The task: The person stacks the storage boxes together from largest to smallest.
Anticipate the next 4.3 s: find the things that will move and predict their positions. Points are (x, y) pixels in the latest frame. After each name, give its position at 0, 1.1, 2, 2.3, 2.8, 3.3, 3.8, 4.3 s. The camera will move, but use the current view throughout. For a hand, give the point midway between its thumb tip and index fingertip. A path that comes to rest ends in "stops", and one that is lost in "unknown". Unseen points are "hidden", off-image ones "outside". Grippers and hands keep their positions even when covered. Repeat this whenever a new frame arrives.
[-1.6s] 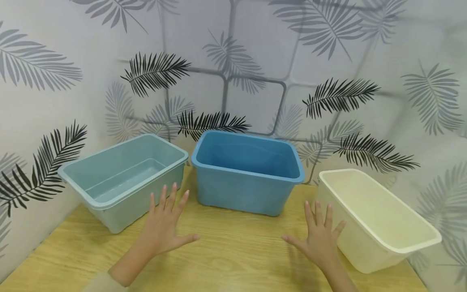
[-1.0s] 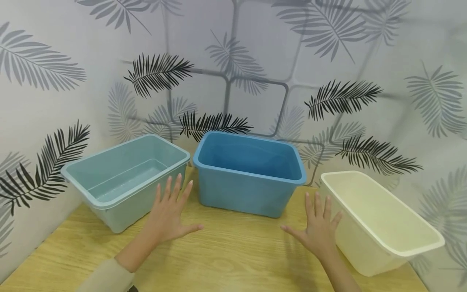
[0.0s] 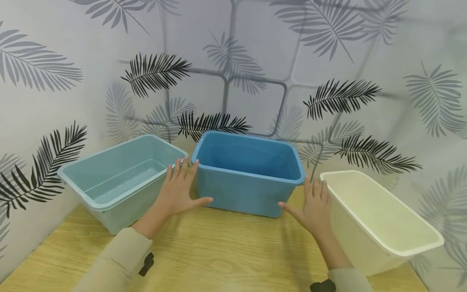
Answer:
left hand: (208, 177) (212, 162) stops
right hand: (290, 187) (285, 172) stops

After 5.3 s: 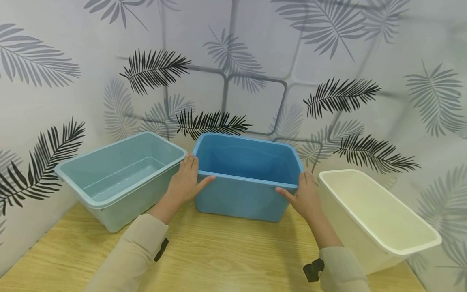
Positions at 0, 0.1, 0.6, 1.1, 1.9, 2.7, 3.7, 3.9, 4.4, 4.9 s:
blue plastic storage box: (246, 178) (246, 178) (246, 179) (246, 180) (245, 182) (244, 184) (244, 187) stops
left hand: (209, 165) (209, 166) (208, 167) (208, 168) (207, 171) (206, 174) (205, 178) stops
right hand: (286, 178) (286, 178) (286, 179) (286, 180) (286, 183) (286, 185) (287, 189) stops

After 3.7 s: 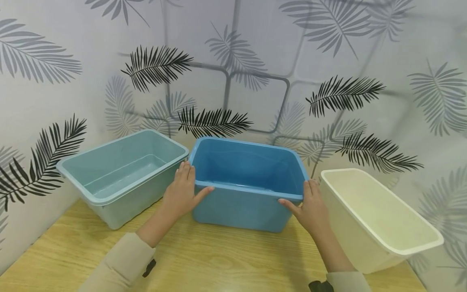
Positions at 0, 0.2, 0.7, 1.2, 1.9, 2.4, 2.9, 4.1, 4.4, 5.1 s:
blue plastic storage box: (246, 185) (246, 186) (246, 187) (245, 188) (246, 190) (246, 191) (246, 193) (246, 196) (246, 197) (247, 200)
left hand: (207, 176) (207, 176) (206, 178) (206, 179) (205, 182) (204, 183) (204, 183) (203, 188) stops
right hand: (289, 188) (289, 188) (289, 189) (290, 191) (291, 193) (290, 194) (291, 196) (292, 200) (292, 201) (293, 204)

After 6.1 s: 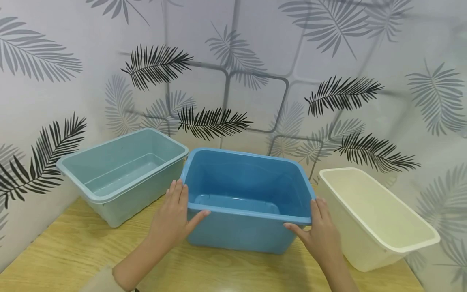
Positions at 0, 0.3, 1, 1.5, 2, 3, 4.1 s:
left hand: (202, 194) (201, 195) (201, 199) (199, 200) (186, 195) (145, 189) (131, 194)
right hand: (294, 206) (295, 208) (296, 213) (295, 211) (274, 203) (193, 192) (147, 192)

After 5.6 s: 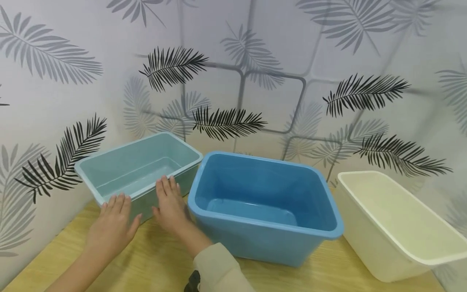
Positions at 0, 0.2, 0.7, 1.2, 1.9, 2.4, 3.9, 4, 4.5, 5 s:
pale teal plastic storage box: (139, 177) (138, 177) (139, 179) (138, 180) (137, 180) (137, 183) (133, 192) (132, 192) (122, 192) (117, 167)
left hand: (143, 202) (141, 202) (137, 199) (128, 199) (130, 199) (121, 197) (104, 208) (102, 208) (90, 208) (78, 188)

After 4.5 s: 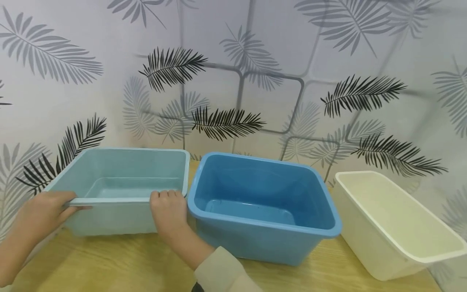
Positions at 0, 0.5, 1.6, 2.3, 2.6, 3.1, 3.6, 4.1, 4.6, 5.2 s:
pale teal plastic storage box: (123, 191) (118, 166) (148, 126) (187, 131) (202, 135) (230, 141) (253, 146) (266, 155) (267, 166) (264, 176)
left hand: (91, 206) (80, 187) (106, 146) (150, 145) (167, 147) (195, 151) (216, 157) (230, 164) (233, 175) (231, 183)
right hand: (169, 199) (173, 176) (197, 141) (231, 144) (244, 147) (271, 156) (293, 160) (310, 169) (312, 180) (305, 191)

